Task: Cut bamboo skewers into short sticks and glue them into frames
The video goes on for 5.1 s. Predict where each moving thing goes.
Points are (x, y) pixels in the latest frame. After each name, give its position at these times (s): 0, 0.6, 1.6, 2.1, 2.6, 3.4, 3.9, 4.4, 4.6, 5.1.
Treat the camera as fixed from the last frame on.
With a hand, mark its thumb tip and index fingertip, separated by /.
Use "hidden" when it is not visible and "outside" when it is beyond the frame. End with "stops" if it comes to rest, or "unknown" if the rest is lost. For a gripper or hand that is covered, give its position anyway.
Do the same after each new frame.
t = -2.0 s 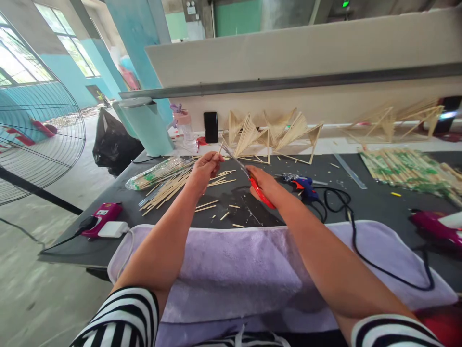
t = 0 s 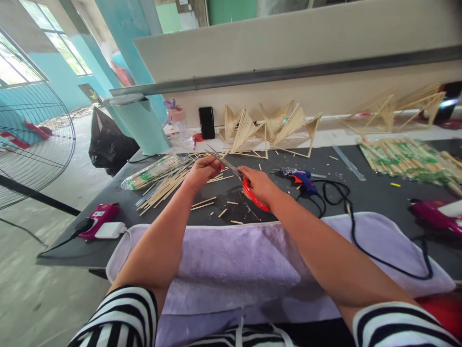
scissors with red and yellow handles: (242, 178) (242, 177) (239, 181) (241, 178) (242, 178) (246, 181) (243, 182) (248, 177) (250, 184) (251, 196)
pair of thin bamboo sticks: (215, 167) (216, 164) (215, 166) (216, 165) (214, 169) (214, 173) (213, 177) (197, 174) (190, 169) (206, 172)
left hand: (223, 161)/(222, 169) (225, 161)/(223, 168) (215, 166)/(218, 168) (217, 163)/(222, 166) (223, 160)/(223, 169) (224, 164)/(222, 171) (222, 165)/(220, 171) (204, 154)/(202, 157) (186, 147)/(185, 150) (195, 147)/(197, 152)
right hand: (244, 185)/(234, 174) (244, 184)/(235, 172) (239, 191)/(233, 182) (243, 188)/(232, 179) (244, 188)/(232, 179) (248, 188)/(236, 179) (247, 189)/(234, 178) (250, 183)/(240, 170) (253, 188)/(244, 179) (254, 198)/(241, 185)

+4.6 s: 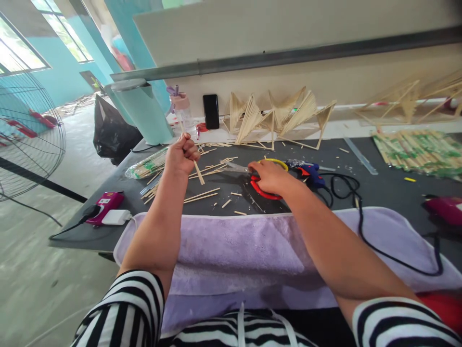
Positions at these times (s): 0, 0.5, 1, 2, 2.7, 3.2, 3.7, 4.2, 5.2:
scissors with red and yellow handles: (255, 175) (255, 188) (251, 186) (251, 186) (251, 186) (251, 186) (251, 186) (251, 186) (257, 163)
pair of thin bamboo sticks: (193, 158) (210, 161) (217, 163) (219, 168) (217, 162) (217, 160) (215, 162) (211, 154) hidden
left hand: (190, 134)/(189, 137) (199, 135)/(201, 140) (206, 139)/(209, 143) (205, 141)/(209, 146) (208, 138)/(213, 137) (207, 138)/(212, 133) (207, 141)/(211, 138) (206, 134)/(212, 136) unknown
right hand: (258, 180)/(249, 170) (258, 190)/(245, 176) (230, 190)/(231, 191) (230, 188)/(232, 191) (230, 188)/(230, 191) (229, 189)/(229, 192) (229, 191)/(228, 193) (240, 180)/(239, 184) (266, 162)/(268, 156)

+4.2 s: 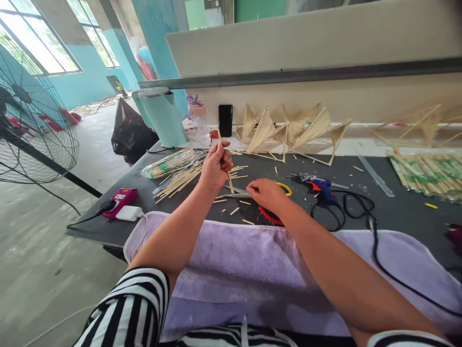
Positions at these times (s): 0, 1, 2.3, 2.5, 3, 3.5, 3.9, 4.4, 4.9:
scissors with red and yellow handles: (260, 199) (269, 174) (261, 175) (261, 173) (261, 176) (259, 179) (259, 179) (256, 180) (255, 181)
right hand: (251, 189)/(249, 192) (278, 173)/(280, 168) (264, 183)/(255, 168) (264, 182)/(255, 166) (264, 181)/(254, 165) (259, 184)/(254, 172) (259, 183)/(254, 172) (257, 184)/(253, 176) (256, 185)/(251, 176)

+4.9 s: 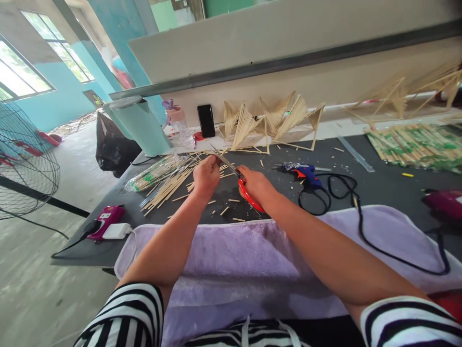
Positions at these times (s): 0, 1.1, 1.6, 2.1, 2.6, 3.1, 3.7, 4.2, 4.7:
scissors with red and yellow handles: (240, 178) (243, 178) (255, 189) stops
pair of thin bamboo sticks: (215, 165) (207, 163) (212, 166) (227, 175) (229, 179) (222, 180) (195, 181) hidden hidden
left hand: (215, 163)/(220, 168) (207, 158)/(212, 159) (217, 163)/(219, 168) (230, 175)/(229, 180) (234, 180)/(232, 184) (228, 178)/(227, 182) (204, 184)/(201, 187) (208, 177)/(207, 179) (209, 188)/(203, 191)
right hand: (241, 182)/(236, 174) (244, 185)/(240, 174) (259, 198)/(248, 184) (244, 171)/(240, 168) (242, 181)/(240, 183) (242, 178)/(241, 181) (240, 179)/(238, 182) (236, 188)/(233, 189) (235, 193)/(231, 195)

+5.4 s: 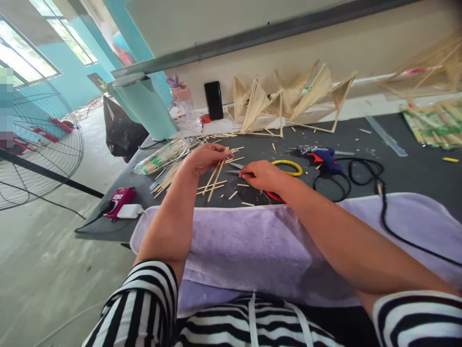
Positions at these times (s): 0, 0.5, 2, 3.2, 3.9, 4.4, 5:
bamboo skewer: (217, 177) (235, 179) (244, 165) (264, 146) stops
left hand: (232, 154)/(232, 157) (240, 160)/(239, 163) (212, 167)/(214, 166) (246, 169)/(243, 171) (247, 167)/(243, 171) (246, 167)/(246, 170) (246, 173)/(246, 173)
right hand: (245, 177)/(239, 177) (231, 181)/(233, 185) (239, 170)/(240, 173) (265, 138)/(264, 143) (258, 145)/(257, 148) stops

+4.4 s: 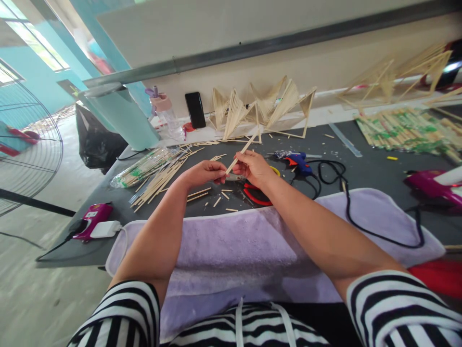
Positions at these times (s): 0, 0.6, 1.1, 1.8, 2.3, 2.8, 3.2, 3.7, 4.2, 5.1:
scissors with red and yellow handles: (250, 181) (250, 181) (250, 181) (250, 181) (250, 181) (250, 181) (248, 180) (246, 148) (242, 152) (235, 160)
bamboo skewer: (241, 154) (240, 155) (239, 157) (222, 168) (220, 170) (197, 157) (194, 158) (194, 156) (197, 152) (202, 154)
left hand: (227, 175)/(228, 178) (228, 180)/(228, 180) (227, 181)/(227, 181) (225, 149)/(230, 152) (224, 148)/(230, 154) (202, 137)/(203, 146) (199, 137)/(199, 146) (201, 139)/(202, 147) (204, 140)/(207, 149) (213, 148)/(212, 156)
right hand: (236, 154)/(236, 157) (235, 155)/(236, 158) (233, 157)/(235, 160) (214, 179)/(217, 182) (215, 181)/(219, 186) (244, 170)/(241, 170) (256, 179)/(247, 174) (252, 147)/(248, 145) unknown

